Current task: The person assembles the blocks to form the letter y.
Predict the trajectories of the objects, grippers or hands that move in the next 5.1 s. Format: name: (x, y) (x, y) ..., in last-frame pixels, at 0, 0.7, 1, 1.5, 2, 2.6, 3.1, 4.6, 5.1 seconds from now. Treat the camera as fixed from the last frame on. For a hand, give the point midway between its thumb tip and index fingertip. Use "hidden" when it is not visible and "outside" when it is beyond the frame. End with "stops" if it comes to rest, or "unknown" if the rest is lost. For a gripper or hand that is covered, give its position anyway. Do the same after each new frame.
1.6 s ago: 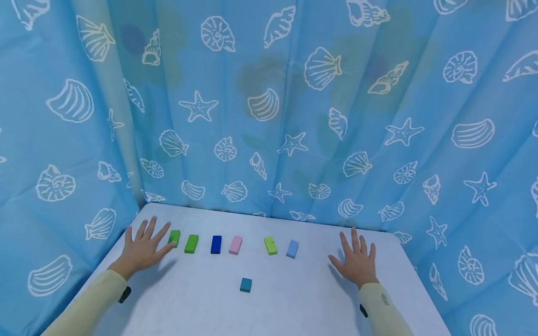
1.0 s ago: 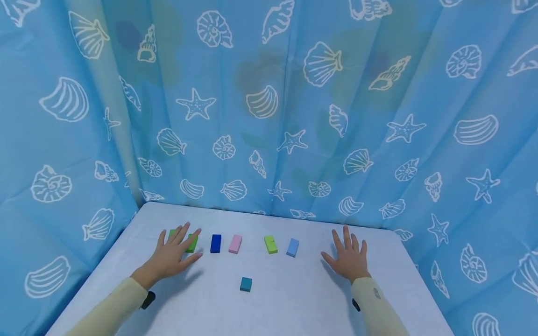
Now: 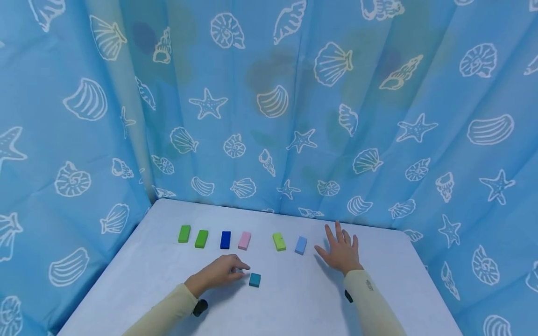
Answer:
teal square block: (255, 280) (256, 281) (259, 282) (270, 279) (282, 276) (289, 273) (290, 272) (307, 271) (309, 270)
light blue block: (301, 245) (301, 245) (301, 245) (301, 245) (301, 245) (305, 245) (308, 246) (311, 249) (311, 251)
left hand: (255, 268) (262, 275) (265, 277) (276, 275) (286, 273) (293, 271) (295, 271) (312, 268) (313, 268)

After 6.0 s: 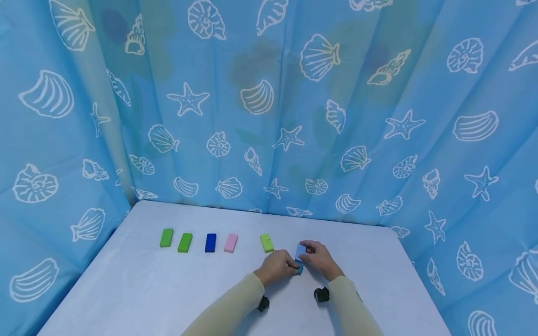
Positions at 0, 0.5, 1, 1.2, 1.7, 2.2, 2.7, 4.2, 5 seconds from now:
yellow-green block: (266, 243) (266, 243) (266, 243) (266, 243) (266, 243) (266, 243) (266, 243) (266, 243) (282, 236)
right hand: (305, 246) (305, 246) (305, 246) (305, 246) (307, 241) (308, 228) (288, 223) (269, 240) (284, 232)

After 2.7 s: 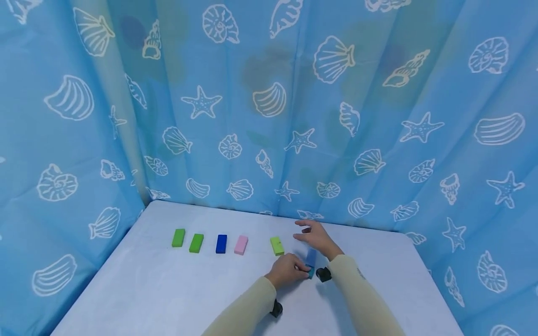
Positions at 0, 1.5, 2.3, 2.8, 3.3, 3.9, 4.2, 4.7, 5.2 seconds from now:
yellow-green block: (277, 245) (277, 246) (293, 239) (303, 235) (316, 236) (316, 238) stops
right hand: (299, 226) (279, 242) (294, 235) (306, 231) (318, 233) (321, 234) stops

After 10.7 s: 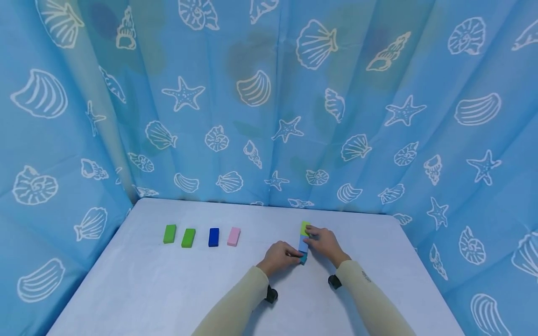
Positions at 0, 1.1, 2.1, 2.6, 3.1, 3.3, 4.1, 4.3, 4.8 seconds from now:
left hand: (306, 255) (300, 253) (240, 235) (229, 233) (228, 229) (228, 227) (238, 223) (241, 224) (246, 223)

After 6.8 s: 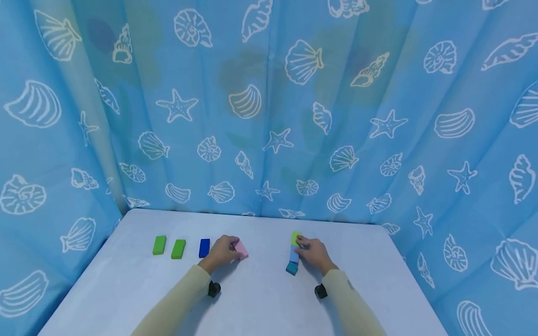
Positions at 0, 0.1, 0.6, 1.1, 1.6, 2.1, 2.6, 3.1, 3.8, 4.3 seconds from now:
pink block: (241, 249) (242, 249) (246, 248) (253, 248) (260, 249) (268, 251) (272, 253) (276, 254) stops
left hand: (249, 245) (250, 243) (254, 243) (261, 243) (268, 244) (275, 247) (278, 248) (282, 249) stops

